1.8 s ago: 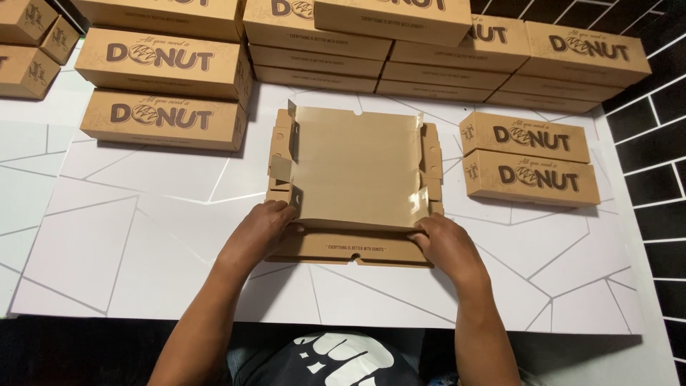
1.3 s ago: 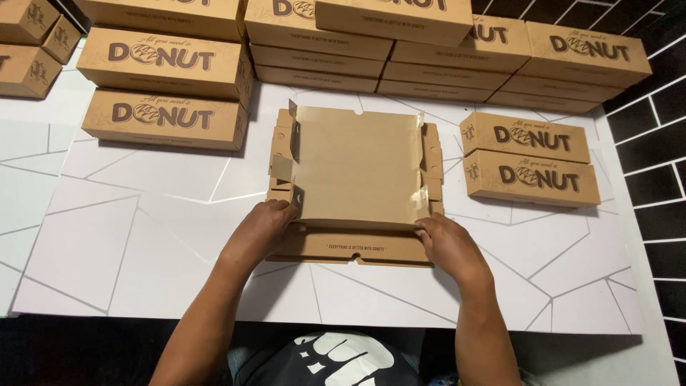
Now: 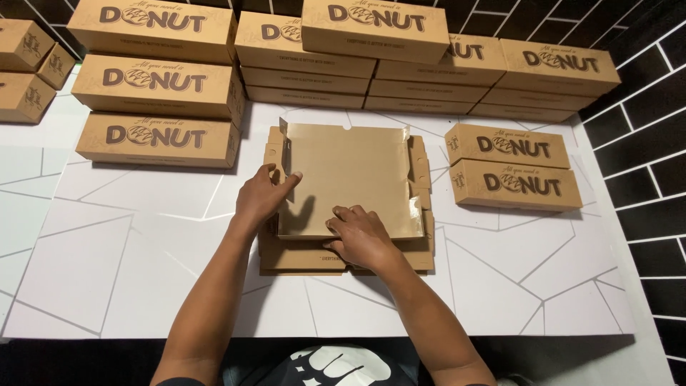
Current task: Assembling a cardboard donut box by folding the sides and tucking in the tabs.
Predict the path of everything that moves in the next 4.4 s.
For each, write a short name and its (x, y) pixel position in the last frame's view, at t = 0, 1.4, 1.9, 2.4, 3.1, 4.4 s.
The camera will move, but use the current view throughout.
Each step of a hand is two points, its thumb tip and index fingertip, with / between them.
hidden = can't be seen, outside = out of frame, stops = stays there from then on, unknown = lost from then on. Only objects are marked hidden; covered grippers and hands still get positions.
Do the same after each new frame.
foldable brown cardboard donut box: (347, 181) (352, 200) (352, 194) (350, 183) (356, 184) (356, 189)
left hand: (294, 176)/(271, 167) (265, 208)/(279, 194) (275, 182)/(276, 167) (283, 196)/(280, 189) (292, 180)/(293, 168) (295, 203)/(259, 168)
right hand: (332, 244)/(330, 229) (320, 247)/(333, 230) (319, 252)/(328, 226) (326, 238)/(331, 226) (328, 240)/(334, 226) (331, 245)/(334, 225)

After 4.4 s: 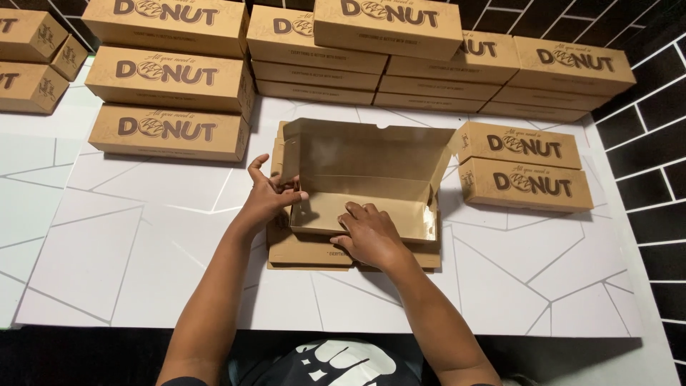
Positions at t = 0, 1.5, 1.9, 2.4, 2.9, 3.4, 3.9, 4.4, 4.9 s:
foldable brown cardboard donut box: (364, 184) (365, 189) (366, 198) (364, 164) stops
left hand: (303, 197)/(268, 162) (300, 186)/(301, 176) (291, 197)/(282, 179) (294, 174)/(285, 165) (293, 168)/(288, 163) (295, 163)/(287, 161) (295, 166)/(288, 164) stops
right hand: (338, 240)/(341, 220) (301, 193)/(301, 198) (310, 185)/(317, 198) (310, 174)/(312, 186) (304, 181)/(298, 177) (303, 175)/(296, 171) (303, 175)/(298, 174) (305, 172)/(300, 170) (300, 179)/(301, 170)

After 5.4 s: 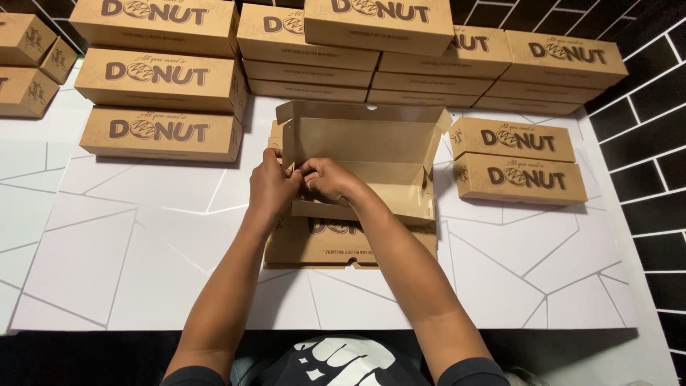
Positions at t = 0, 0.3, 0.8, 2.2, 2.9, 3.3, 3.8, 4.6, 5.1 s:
foldable brown cardboard donut box: (360, 166) (360, 175) (359, 177) (356, 198) (354, 182) (353, 179) (353, 174) (351, 184) (352, 181)
left hand: (297, 173)/(281, 159) (290, 186)/(281, 185) (286, 191)/(285, 185) (329, 227)/(330, 218) (331, 228)/(329, 216) (330, 231)/(329, 216) (338, 227)/(335, 217) (362, 228)/(356, 220) (365, 229)/(355, 220)
right hand: (308, 191)/(298, 175) (316, 193)/(310, 183) (318, 217)/(331, 199) (385, 237)/(400, 243) (434, 164)/(459, 146) (422, 154)/(438, 170) (422, 164)/(425, 162) (417, 174)/(421, 163) (422, 172)/(423, 172)

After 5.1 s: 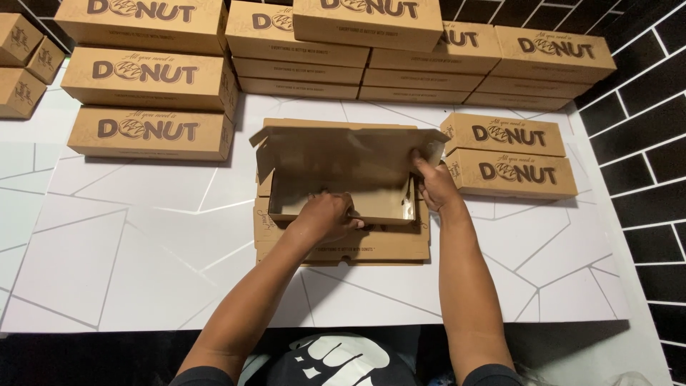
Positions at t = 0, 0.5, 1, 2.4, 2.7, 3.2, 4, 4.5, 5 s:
foldable brown cardboard donut box: (344, 176) (343, 162) (342, 156) (343, 164) (342, 166) (342, 166) (354, 184) (350, 187) (349, 188)
left hand: (358, 224)/(348, 215) (406, 185)/(391, 186) (399, 165)/(391, 168) (396, 190)/(399, 186) (398, 192)/(403, 182) (405, 183)/(399, 182) (293, 193)/(289, 211) (278, 171)/(281, 172) (276, 184)/(279, 186)
right hand: (414, 166)/(415, 166) (409, 148)/(412, 150) (410, 174)/(410, 156) (411, 181)/(417, 189) (410, 181)/(415, 190) (412, 182)/(422, 201) (422, 201)/(421, 205) (424, 198)/(423, 203) (420, 195)/(427, 195)

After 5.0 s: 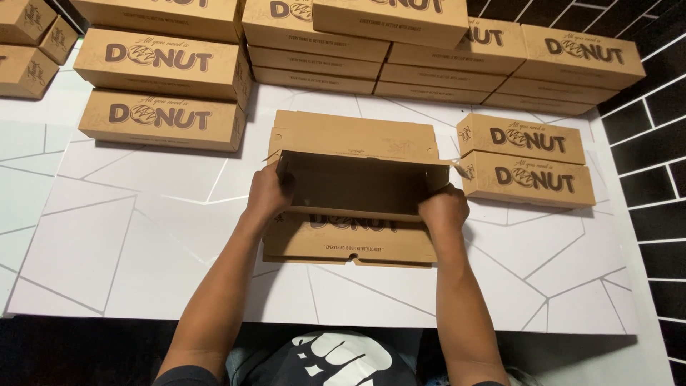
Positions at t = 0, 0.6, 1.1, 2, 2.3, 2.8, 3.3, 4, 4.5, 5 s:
foldable brown cardboard donut box: (359, 188) (358, 190) (357, 168) (358, 167) (359, 170) (358, 195) (359, 196) (356, 201) (356, 197) (356, 196)
left hand: (286, 179)/(288, 182) (281, 174)/(286, 175) (283, 157)/(285, 180) (287, 154)/(287, 174) (284, 157)/(288, 172) (282, 190)/(295, 155) (286, 187)/(290, 156) (290, 233)/(294, 179) (336, 221)/(338, 180) (332, 219)/(335, 180)
right hand: (432, 198)/(439, 199) (407, 198)/(411, 177) (421, 180)/(419, 173) (421, 182)/(420, 177) (434, 185)/(430, 189) (422, 201)/(425, 174) (419, 205)/(423, 170) (432, 254)/(424, 200) (367, 221)/(369, 212) (400, 222)/(399, 216)

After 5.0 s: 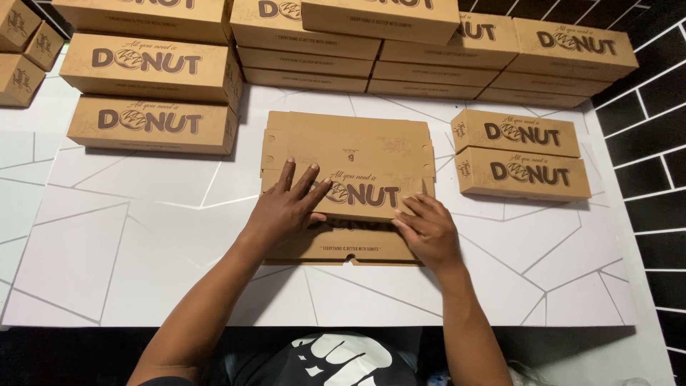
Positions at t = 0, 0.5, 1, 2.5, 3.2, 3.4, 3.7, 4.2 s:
left hand: (328, 221)/(330, 181) (315, 218)/(325, 188) (305, 220)/(321, 197) (326, 211)/(354, 182) (336, 157)/(338, 151) (339, 142)/(336, 135) (343, 146)/(339, 140) (401, 151)/(420, 138)
right hand: (396, 221)/(395, 215) (394, 225)/(396, 200) (400, 228)/(403, 202) (410, 227)/(412, 191) (420, 226)/(426, 203) (406, 224)/(419, 202) (411, 191)/(420, 162) (426, 164)/(415, 163)

